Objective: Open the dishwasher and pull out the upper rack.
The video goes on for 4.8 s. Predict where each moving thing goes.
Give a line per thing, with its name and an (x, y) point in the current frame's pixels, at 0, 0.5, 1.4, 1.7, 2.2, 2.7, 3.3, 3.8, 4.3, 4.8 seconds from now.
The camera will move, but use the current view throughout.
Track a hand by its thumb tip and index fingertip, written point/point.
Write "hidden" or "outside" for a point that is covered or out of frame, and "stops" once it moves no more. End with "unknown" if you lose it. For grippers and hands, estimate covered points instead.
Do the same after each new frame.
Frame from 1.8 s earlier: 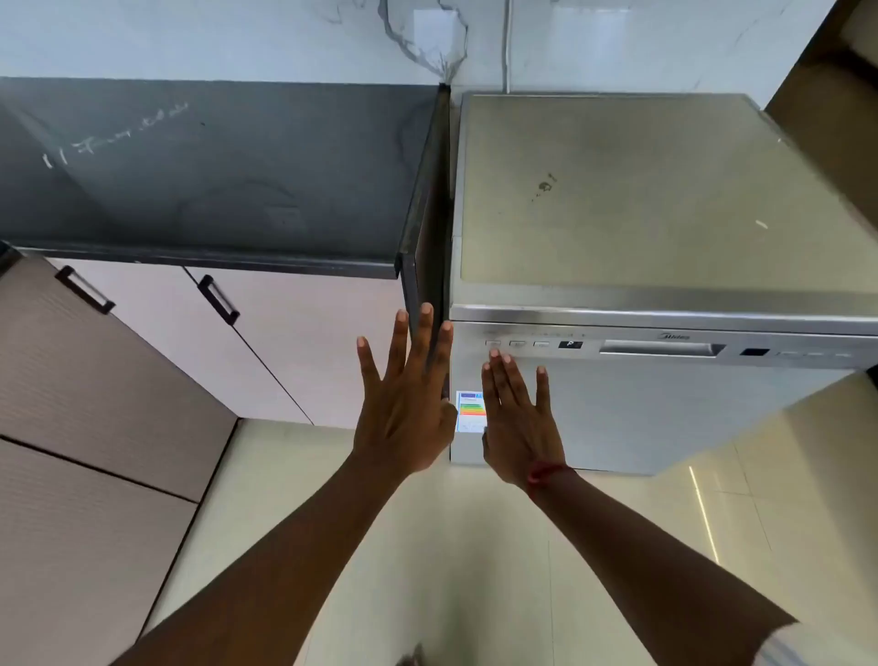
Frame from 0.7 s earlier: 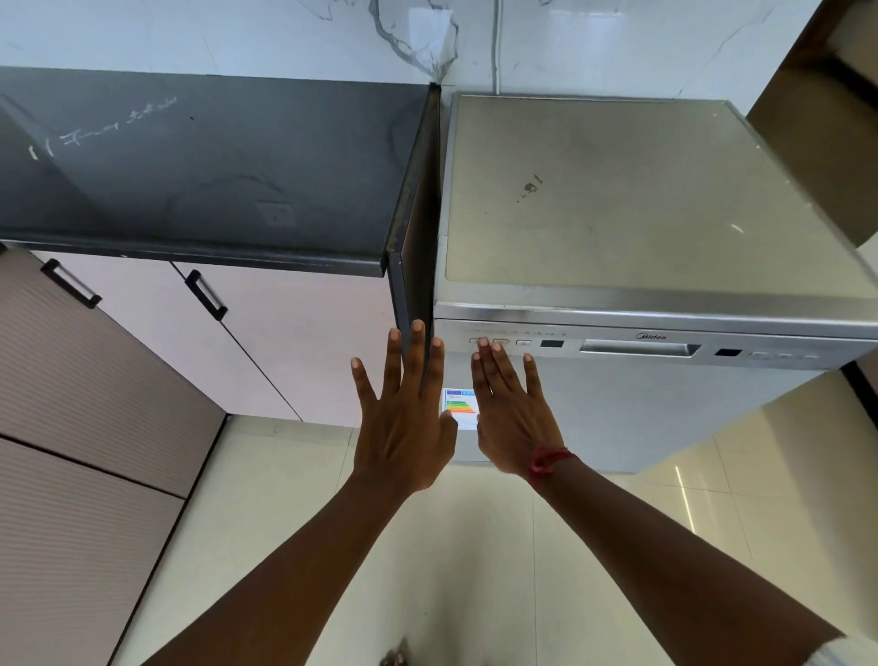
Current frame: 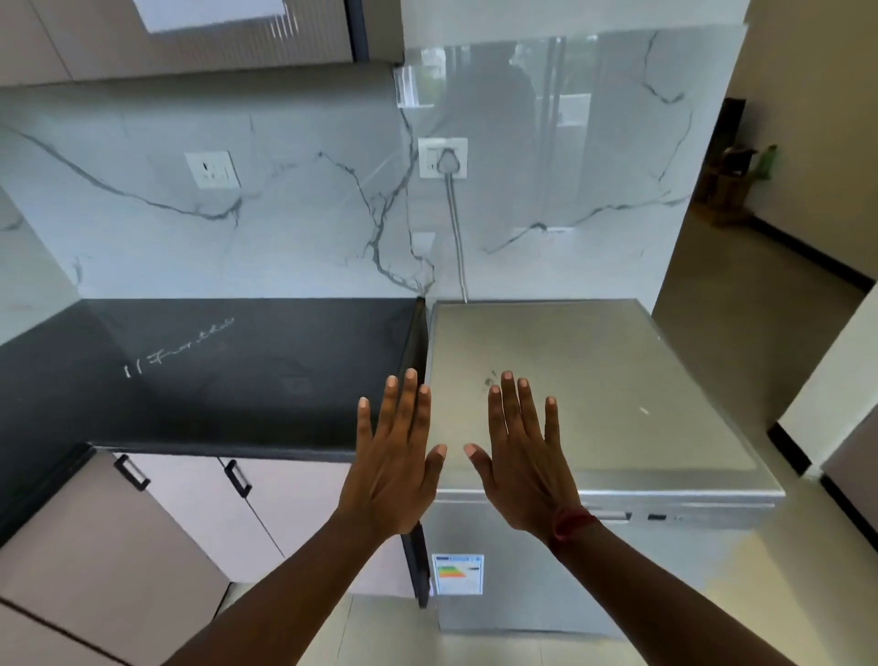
left hand: (445, 440)/(424, 387) (422, 313)/(405, 271) (402, 230)/(394, 181) (404, 216)/(397, 171) (403, 213)/(397, 170) (407, 218)/(400, 176) (405, 226)/(400, 179) (436, 282)/(432, 230) (503, 378)/(502, 318) (614, 510)/(579, 480)
right hand: (470, 439)/(498, 391) (432, 311)/(453, 269) (412, 214)/(424, 177) (416, 203)/(426, 163) (426, 197)/(430, 162) (429, 197)/(431, 162) (426, 211)/(438, 180) (450, 276)/(466, 241) (538, 374)/(554, 333) (627, 533)/(624, 491)

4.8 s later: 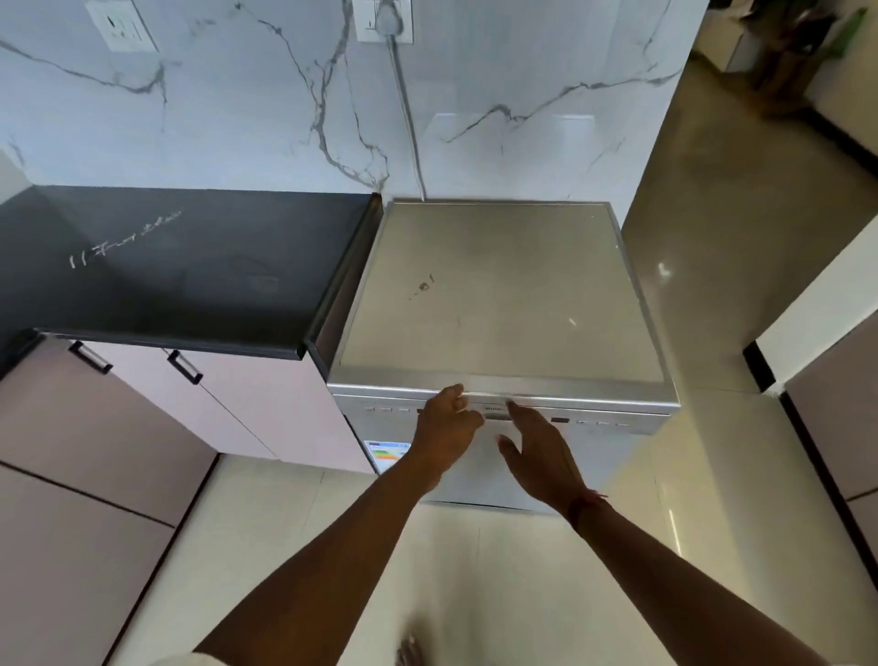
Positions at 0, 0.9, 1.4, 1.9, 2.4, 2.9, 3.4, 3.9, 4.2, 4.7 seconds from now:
silver dishwasher door: (491, 457) (496, 452) (495, 454) (493, 469) (489, 500) (487, 529) (485, 580) (482, 615) stops
left hand: (484, 414)/(464, 386) (477, 397)/(495, 403) (477, 396)/(492, 409) (481, 450)/(486, 469) (476, 528)/(451, 503) (474, 626)/(455, 573) outside/(448, 662) outside outside outside
right hand: (498, 435)/(508, 398) (507, 409)/(504, 408) (511, 404)/(505, 409) (502, 460)/(497, 470) (504, 540)/(515, 501) (489, 612)/(507, 574) outside outside outside outside

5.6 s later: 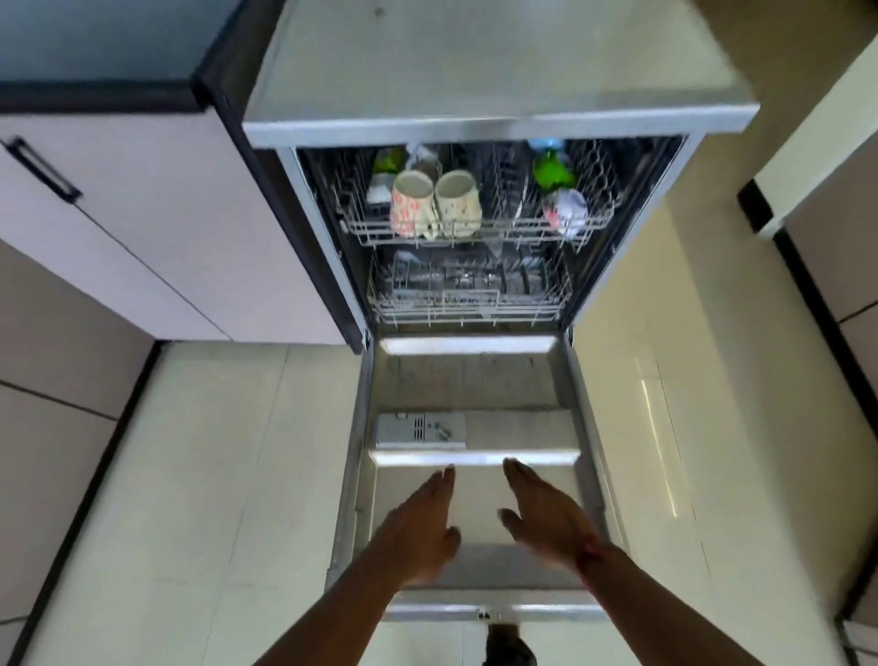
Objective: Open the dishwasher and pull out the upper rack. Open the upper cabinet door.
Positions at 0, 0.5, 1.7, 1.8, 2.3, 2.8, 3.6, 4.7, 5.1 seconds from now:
grey wire upper dish rack: (476, 189) (478, 196) (473, 223) (474, 227) (481, 252) (483, 264) (482, 310) (471, 275) (471, 275)
left hand: (459, 524)/(450, 459) (487, 275)/(480, 217) (472, 325)/(465, 270) (475, 338)/(467, 280) (485, 398)/(478, 339) (484, 436)/(476, 372) (485, 516)/(481, 441) (398, 248)/(382, 194) outside
right hand: (499, 505)/(505, 450) (519, 272)/(525, 217) (512, 313)/(526, 261) (513, 326)/(528, 273) (530, 387)/(542, 330) (529, 422)/(544, 363) (542, 499)/(553, 431) (474, 285)/(493, 241) outside

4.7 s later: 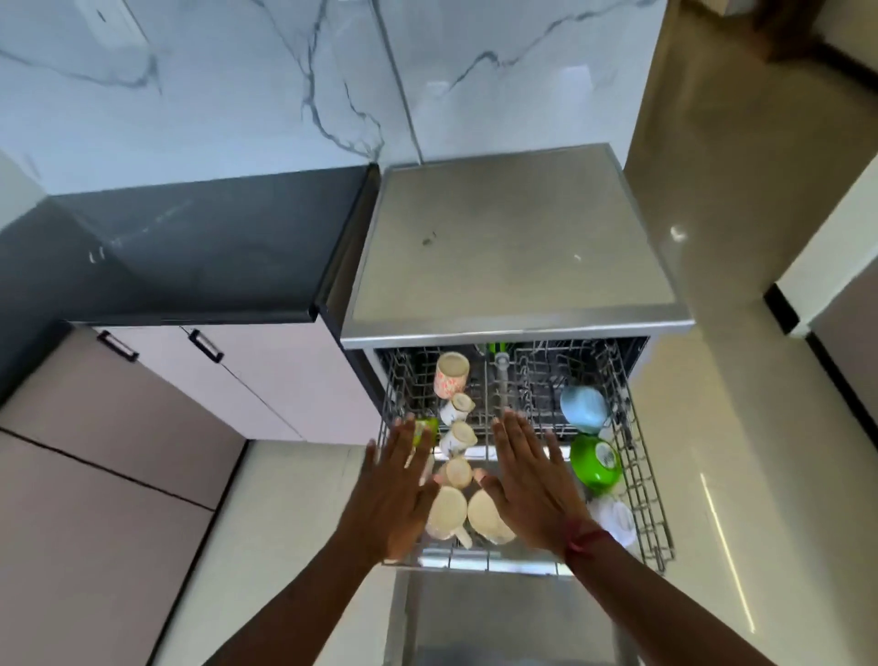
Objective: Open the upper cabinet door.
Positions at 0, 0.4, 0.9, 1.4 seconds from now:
left hand: (436, 471)/(428, 421) (263, 408)/(258, 347) outside outside
right hand: (485, 478)/(500, 436) (315, 386)/(336, 324) outside outside

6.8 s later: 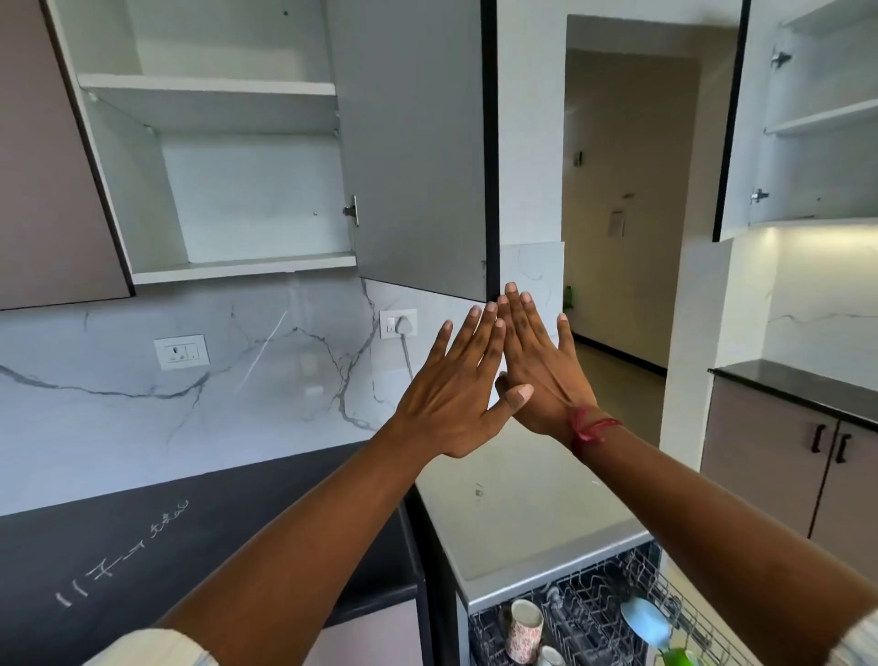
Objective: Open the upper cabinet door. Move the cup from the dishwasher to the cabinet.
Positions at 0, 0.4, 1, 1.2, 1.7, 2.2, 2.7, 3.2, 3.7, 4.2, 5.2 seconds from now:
cream mug with red flowers: hidden outside outside outside outside outside outside (476, 618) (264, 435) (205, 255) (269, 239)
cream mug with black geometric pattern: hidden outside outside outside outside outside outside (555, 609) (348, 429) (274, 252) (302, 236)
left hand: (524, 386)/(502, 318) (599, 522)/(575, 450) outside outside outside outside outside (518, 633)/(482, 586) (299, 426)/(257, 400) (231, 228)/(192, 221) (280, 211)/(261, 215)

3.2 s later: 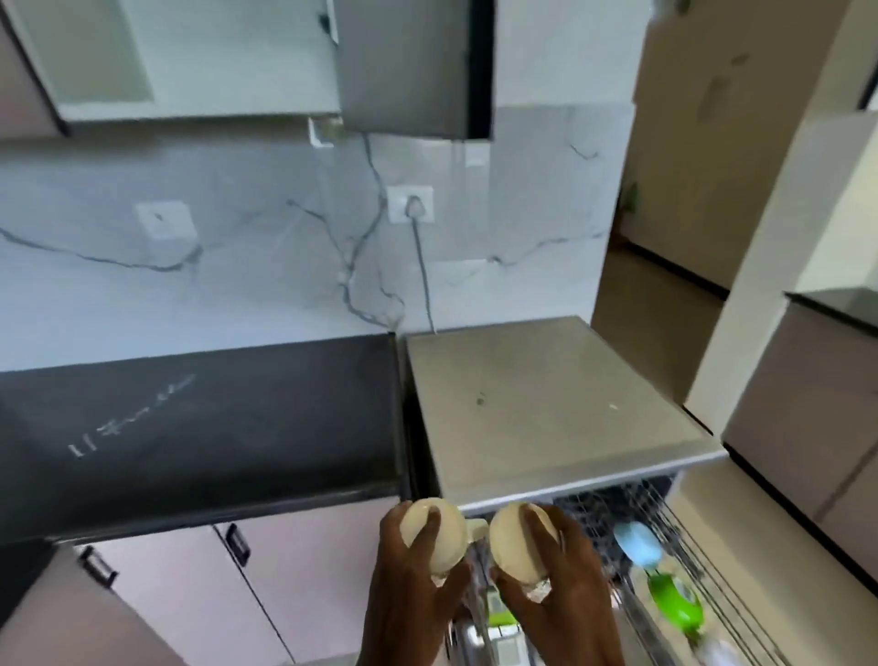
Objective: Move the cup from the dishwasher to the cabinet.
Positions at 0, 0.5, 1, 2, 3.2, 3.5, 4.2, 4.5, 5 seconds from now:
cream mug with red flowers: (434, 538) (170, 315) (88, 58) (237, 71) (263, 77) (264, 81) (264, 81) (264, 81) hidden
cream mug with black geometric pattern: (523, 547) (265, 318) (190, 61) (277, 68) (300, 77) (301, 80) (301, 80) (301, 80) hidden
left hand: (472, 567)/(442, 509) (200, 308)/(150, 268) (104, 6)/outside (244, 26)/(224, 34) (244, 11)/(256, 39) (231, 26)/(226, 19) (238, 245)/(244, 195) (305, 385)/(328, 331) (479, 626)/(501, 589)
right hand: (498, 581)/(522, 511) (229, 314)/(275, 254) (165, 39)/outside (264, 38)/(261, 38) (295, 54)/(292, 32) (285, 55)/(273, 16) (294, 260)/(293, 234) (393, 421)/(398, 392) (561, 646)/(561, 611)

